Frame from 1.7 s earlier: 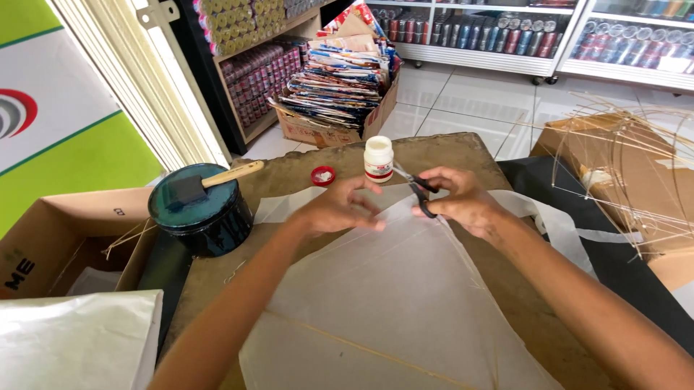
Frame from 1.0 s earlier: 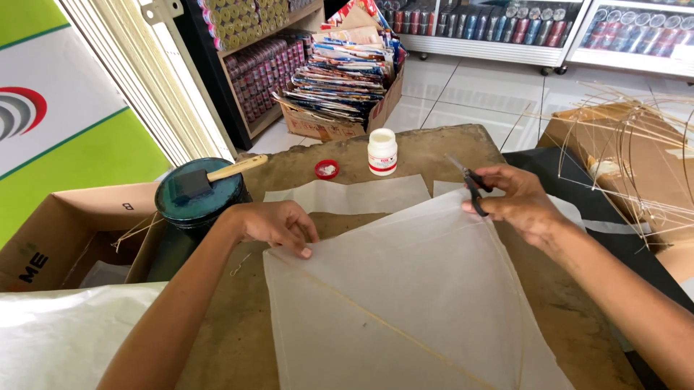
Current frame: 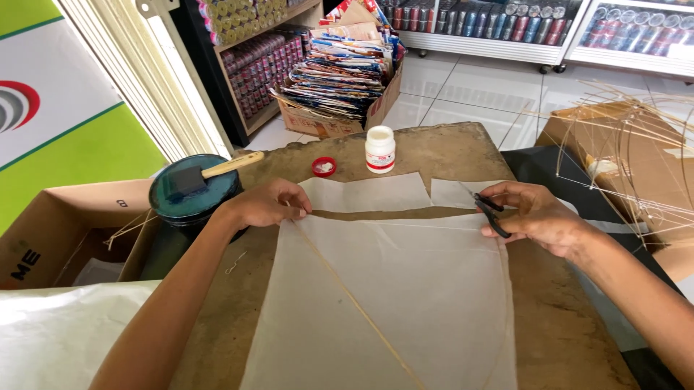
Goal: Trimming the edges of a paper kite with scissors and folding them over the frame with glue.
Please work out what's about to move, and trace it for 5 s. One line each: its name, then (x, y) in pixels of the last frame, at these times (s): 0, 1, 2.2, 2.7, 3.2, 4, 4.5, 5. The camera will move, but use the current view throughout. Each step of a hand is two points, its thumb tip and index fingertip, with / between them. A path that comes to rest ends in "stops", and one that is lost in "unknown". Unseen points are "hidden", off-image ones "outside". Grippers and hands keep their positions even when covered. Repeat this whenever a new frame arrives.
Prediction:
black-handled scissors: (483, 205) (480, 224) (473, 216) (480, 216) (484, 214) (502, 206) (515, 227) (527, 233)
left hand: (307, 213)/(308, 217) (331, 209)/(327, 214) (432, 230)/(431, 228) (429, 226)/(430, 228) (431, 227)/(432, 225) (431, 228)/(430, 227) (432, 228)/(432, 227) (457, 232)/(459, 224)
right hand: (483, 233)/(477, 200) (485, 255)/(478, 217) (478, 244)/(476, 210) (491, 242)/(483, 205) (493, 239)/(490, 202) (507, 234)/(502, 201) (526, 255)/(514, 223) (539, 261)/(530, 232)

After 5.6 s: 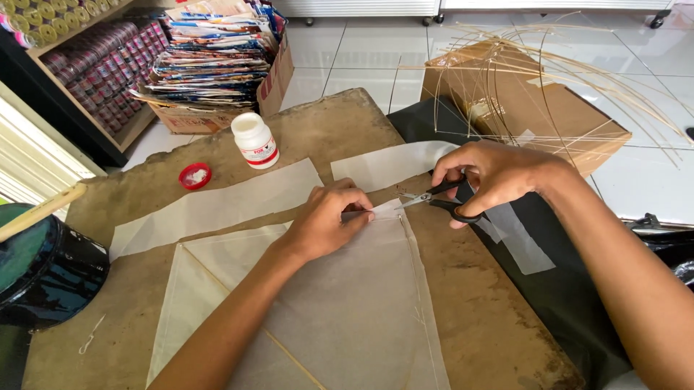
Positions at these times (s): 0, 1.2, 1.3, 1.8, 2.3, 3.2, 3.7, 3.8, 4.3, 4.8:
black-handled scissors: (435, 198) (434, 204) (433, 203) (430, 199) (429, 201) (426, 201) (425, 201) (425, 200) (423, 200) (419, 200)
left hand: (369, 217)/(369, 214) (388, 207)/(387, 204) (387, 205)/(386, 202) (384, 203)/(383, 202) (388, 200)/(389, 203) stops
right hand: (450, 226)/(439, 194) (454, 221)/(434, 191) (454, 221)/(433, 191) (449, 221)/(429, 188) (447, 221)/(429, 191) (445, 220)/(427, 192) (446, 215)/(430, 189) (445, 214)/(430, 189) (440, 221)/(421, 191) (436, 219)/(418, 193)

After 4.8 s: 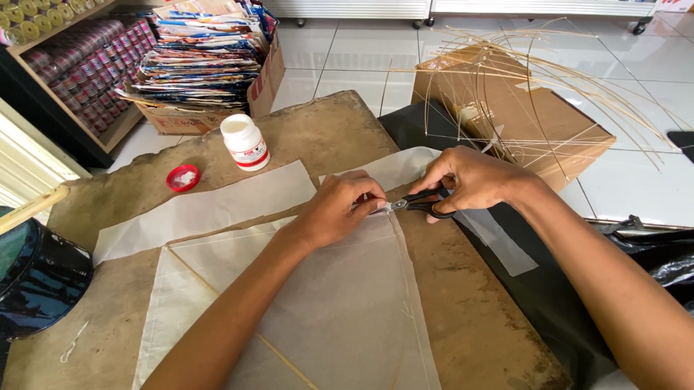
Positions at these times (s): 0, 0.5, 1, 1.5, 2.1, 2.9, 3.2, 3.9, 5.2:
black-handled scissors: (410, 203) (407, 204) (406, 205) (405, 205) (403, 206) (395, 209) stops
left hand: (378, 202)/(383, 203) (378, 202)/(383, 204) (381, 202)/(382, 202) (350, 209)/(351, 212) stops
right hand: (427, 221)/(409, 195) (423, 223)/(404, 195) (421, 224)/(406, 199) (426, 220)/(404, 202) (419, 225)/(400, 199) (409, 227)/(393, 201) (410, 227)/(396, 202) (400, 230)/(386, 205) (397, 227)/(379, 206)

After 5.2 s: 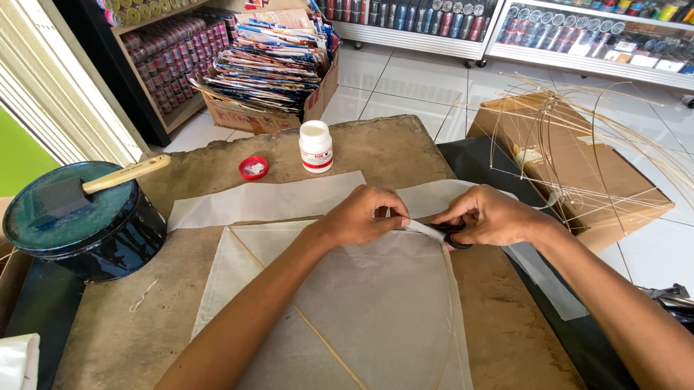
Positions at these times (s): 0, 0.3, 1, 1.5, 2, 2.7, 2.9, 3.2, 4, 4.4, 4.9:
black-handled scissors: (445, 233) (445, 232) (435, 231) (420, 230) (420, 230) (421, 232) (420, 231) (418, 229) (409, 228) stops
left hand: (405, 220)/(408, 223) (406, 221)/(409, 224) (404, 223)/(408, 222) (401, 221)/(405, 218) (366, 226)/(370, 224) stops
right hand: (447, 249)/(430, 226) (442, 253)/(426, 227) (445, 254)/(427, 222) (431, 259)/(422, 227) (435, 253)/(426, 225) (429, 254)/(421, 225) (429, 252)/(420, 224) (426, 254)/(419, 229) (421, 253)/(416, 227) (419, 252)/(412, 227) (417, 249)/(410, 226)

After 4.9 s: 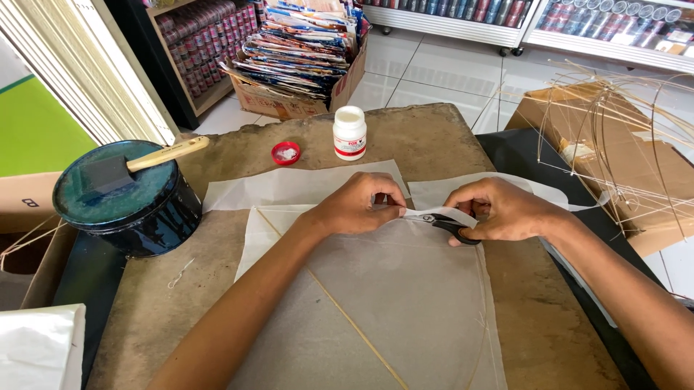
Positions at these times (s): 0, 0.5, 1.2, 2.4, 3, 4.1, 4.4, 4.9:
black-handled scissors: (439, 221) (439, 220) (433, 219) (425, 220) (422, 219) (416, 219) stops
left hand: (404, 212)/(407, 212) (391, 210)/(395, 209) (374, 207)/(380, 213) (378, 207)/(384, 209) (381, 208)/(387, 209) (383, 211)/(388, 212) (378, 208)/(383, 208) (339, 211)/(344, 211)
right hand: (452, 244)/(445, 220) (449, 243)/(441, 222) (445, 240)/(434, 218) (437, 242)/(425, 218) (434, 242)/(423, 218) (426, 240)/(416, 217) stops

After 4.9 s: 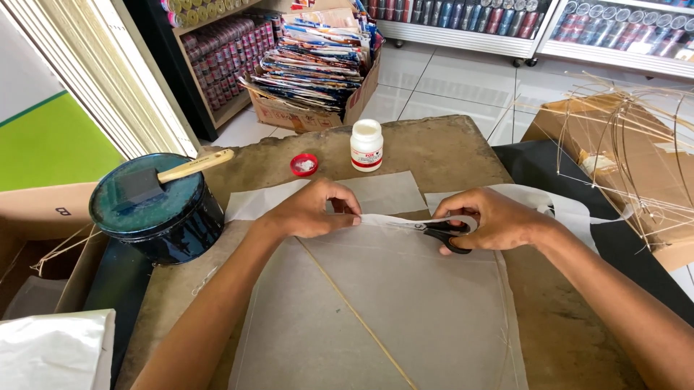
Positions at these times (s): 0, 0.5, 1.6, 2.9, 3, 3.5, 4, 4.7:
black-handled scissors: (432, 229) (429, 229) (421, 229) (413, 229) stops
left hand: (357, 221)/(362, 221) (356, 221)/(361, 220) (358, 220)/(362, 219) (360, 223)/(364, 222) (360, 222)/(364, 222) (362, 223)/(366, 222) (343, 218)/(348, 215) (345, 217)/(349, 217)
right hand: (442, 251)/(434, 230) (442, 249)/(433, 230) (433, 251)/(426, 231) (423, 248)/(413, 224) stops

